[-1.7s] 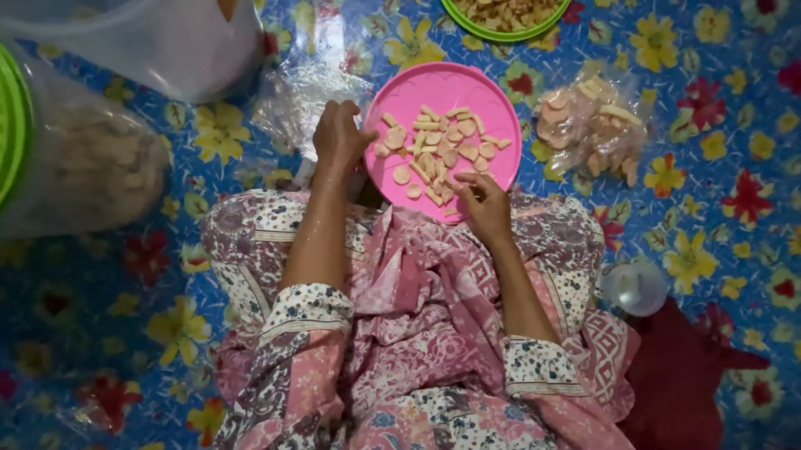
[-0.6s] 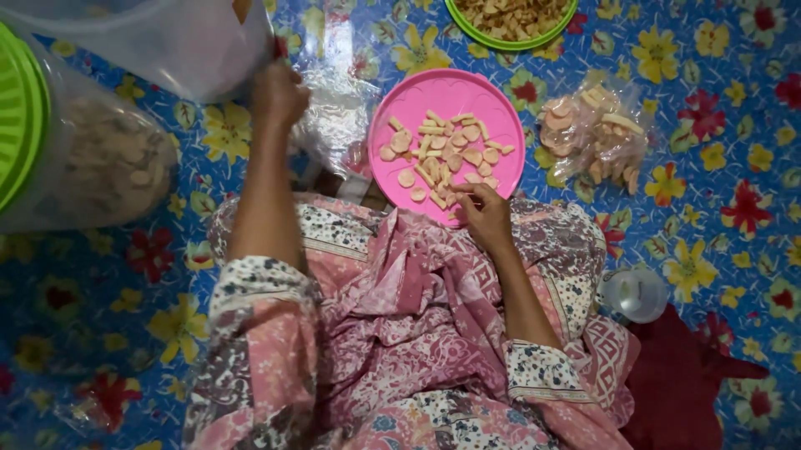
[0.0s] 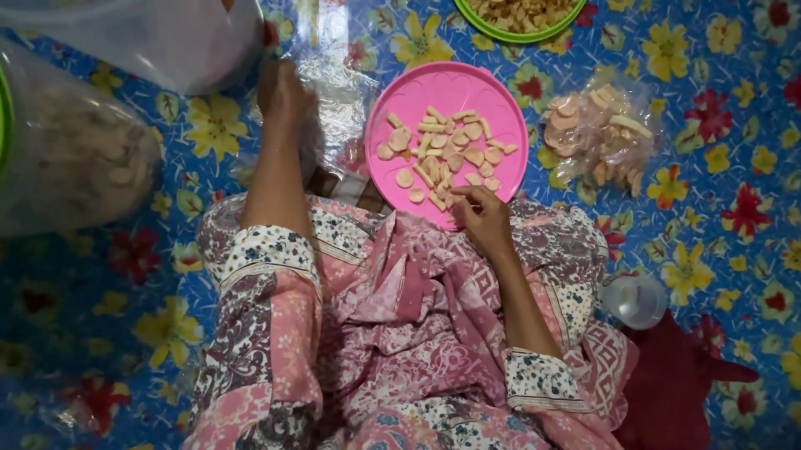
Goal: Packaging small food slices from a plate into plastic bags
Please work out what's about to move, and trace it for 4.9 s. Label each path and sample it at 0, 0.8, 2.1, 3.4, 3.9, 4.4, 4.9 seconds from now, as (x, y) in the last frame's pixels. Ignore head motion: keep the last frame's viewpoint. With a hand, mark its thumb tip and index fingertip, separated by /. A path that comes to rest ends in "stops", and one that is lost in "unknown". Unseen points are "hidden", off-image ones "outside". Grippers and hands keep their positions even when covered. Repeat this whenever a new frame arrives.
small clear plastic bag: hidden hidden (444, 156) (465, 195) (471, 193) (457, 193) (476, 187)
left hand: (312, 86)/(295, 79) (301, 102)/(288, 79) (426, 161)/(424, 152) (478, 190)/(475, 187) (463, 190)/(455, 187) (449, 188)/(459, 180) (476, 212)/(480, 175)
right hand: (459, 199)/(452, 192) (458, 199)/(450, 191) (449, 210)/(453, 194) (472, 192)/(472, 191) (475, 194)/(478, 194) (478, 208)/(470, 203) (480, 201)/(477, 194)

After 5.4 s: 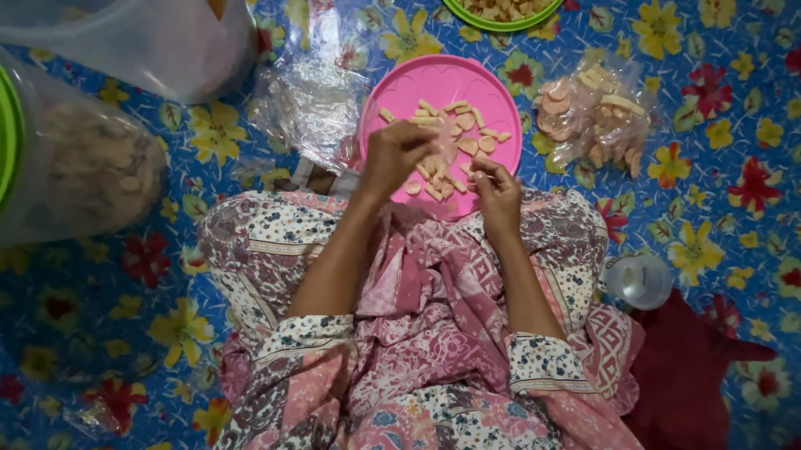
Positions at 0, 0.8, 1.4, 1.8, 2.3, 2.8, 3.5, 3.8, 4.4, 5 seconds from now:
small clear plastic bag: (446, 145) (410, 117) (415, 118) (416, 125) (445, 165) (448, 165) (448, 164) (448, 166) (449, 178) (454, 174)
left hand: (438, 152)/(439, 137) (403, 115)/(395, 100) (404, 118)/(399, 103) (406, 127)/(403, 110) (428, 171)/(435, 160) (431, 169)/(435, 154) (435, 172)/(441, 157) (440, 172)/(450, 150) (445, 182)/(459, 168) (443, 180)/(455, 166)
right hand: (477, 177)/(474, 164) (401, 156)/(400, 140) (402, 162)/(407, 143) (400, 157)/(404, 148) (462, 169)/(467, 161) (466, 169)/(471, 161) (462, 166)/(465, 159) (458, 166)/(459, 158) (460, 172)/(463, 166) (463, 175)/(469, 171)

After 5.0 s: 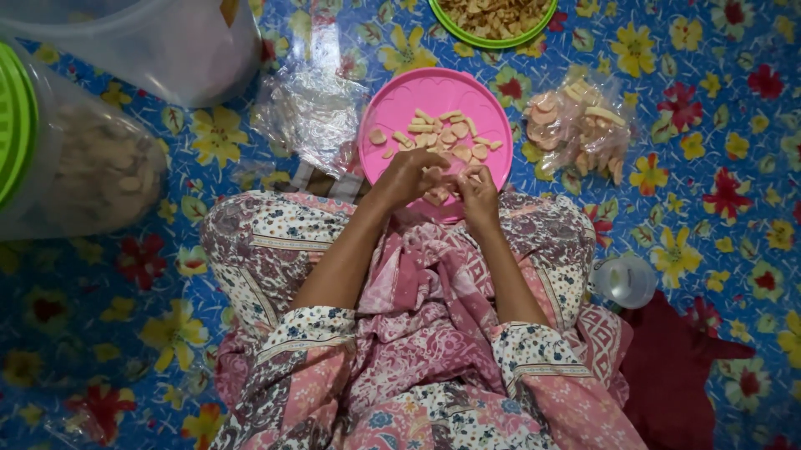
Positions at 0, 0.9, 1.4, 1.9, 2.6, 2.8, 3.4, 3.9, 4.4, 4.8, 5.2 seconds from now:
small clear plastic bag: (451, 174) (447, 137) (449, 141) (454, 167) (447, 172) (448, 172) (454, 165) (437, 139) (439, 145) (440, 147) (445, 156)
left hand: (440, 179)/(452, 166) (430, 156)/(436, 138) (433, 159)/(439, 139) (438, 172)/(447, 152) (440, 173)/(446, 148) (441, 175)/(450, 149) (445, 172)/(457, 145) (431, 148)/(432, 122) (432, 156)/(432, 129) (432, 157)/(433, 132) (436, 162)/(438, 136)
right hand: (458, 176)/(464, 172) (464, 166)/(465, 147) (474, 163)/(477, 155) (466, 174)/(465, 167) (459, 172)/(462, 164) (459, 170)/(463, 162) (462, 163)/(464, 161) (470, 177)/(471, 167) (441, 185)/(443, 173) (444, 178)/(446, 168) (466, 161)/(467, 155)

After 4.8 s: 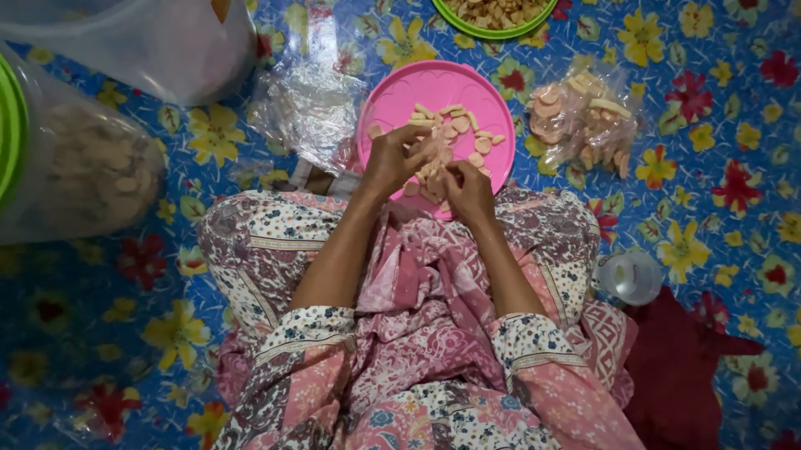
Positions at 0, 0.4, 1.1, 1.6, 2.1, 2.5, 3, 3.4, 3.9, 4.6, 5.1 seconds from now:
small clear plastic bag: (438, 145) (443, 154) (447, 157) (447, 162) (446, 159) (443, 164) (440, 174) (439, 175) (439, 179) stops
left hand: (431, 155)/(431, 129) (435, 160)/(437, 134) (438, 163)/(443, 137) (441, 168)/(447, 138) (443, 168)/(443, 122) (431, 166)/(436, 132) (437, 177)/(434, 159) (435, 174)/(436, 161) (443, 169)/(440, 160) (436, 160)/(435, 163) (434, 157)/(433, 161)
right hand: (444, 176)/(445, 166) (465, 158)/(467, 153) (465, 157)/(467, 149) (465, 159)/(466, 154) (457, 167)/(468, 153) (459, 168)/(469, 151) (449, 177)/(453, 150) (443, 170)/(459, 146) (446, 170)/(452, 163) (448, 178)/(452, 177) (447, 181)/(450, 183)

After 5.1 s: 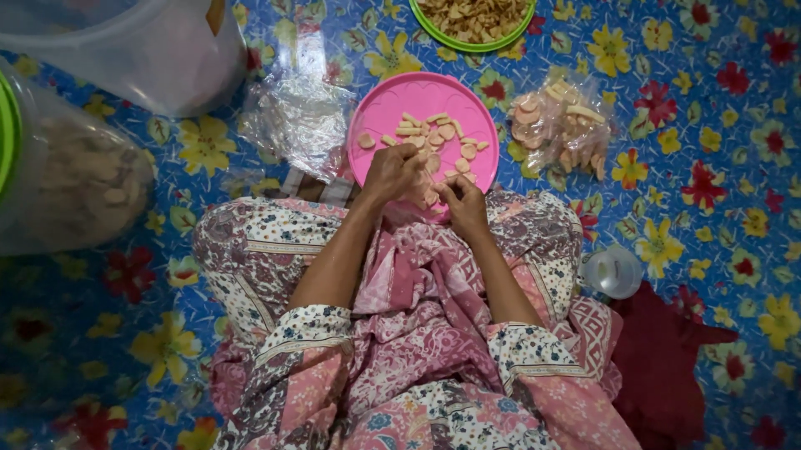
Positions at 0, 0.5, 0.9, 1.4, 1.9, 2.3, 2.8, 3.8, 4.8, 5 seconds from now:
small clear plastic bag: (425, 185) (476, 152) (661, 118) (608, 134) stops
pile of empty clear plastic bags: (295, 122) (295, 122) (295, 122) (295, 122) (295, 122) (295, 122) (308, 116) (316, 111) (314, 92) (324, 101)
left hand: (422, 162)/(421, 165) (403, 132)/(405, 130) (411, 135)/(412, 132) (414, 142)/(412, 133) (372, 133)/(369, 124) (373, 146)/(359, 132) (383, 134)/(370, 108) (345, 138)/(319, 121) (325, 88)/(316, 87) (327, 83)/(322, 77)
right hand: (436, 184)/(438, 186) (487, 159)/(486, 165) (669, 136)/(674, 130) (511, 153)/(511, 143) (456, 177)/(456, 168) stops

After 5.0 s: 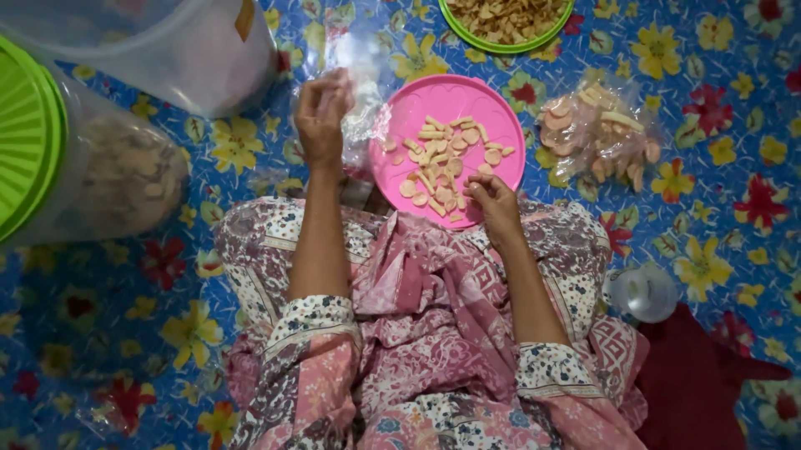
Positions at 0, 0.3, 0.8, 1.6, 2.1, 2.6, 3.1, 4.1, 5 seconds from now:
small clear plastic bag: (344, 90) (401, 127) (451, 159) (350, 108) (429, 150) (458, 190) (459, 187) (470, 175) (420, 164)
left hand: (343, 93)/(338, 87) (393, 123)/(386, 113) (444, 177)/(440, 162) (342, 125)/(340, 99) (422, 140)/(421, 130) (465, 188)/(463, 179) (452, 185)/(445, 183) (464, 184)/(464, 158) (405, 169)/(410, 155)
right hand: (470, 186)/(470, 178) (471, 185)/(471, 176) (468, 188)/(471, 176) (489, 180)/(489, 166) (478, 180)/(480, 174) (458, 192)/(460, 188) (465, 187)/(470, 188) (480, 192)/(475, 188) (437, 206)/(431, 190)

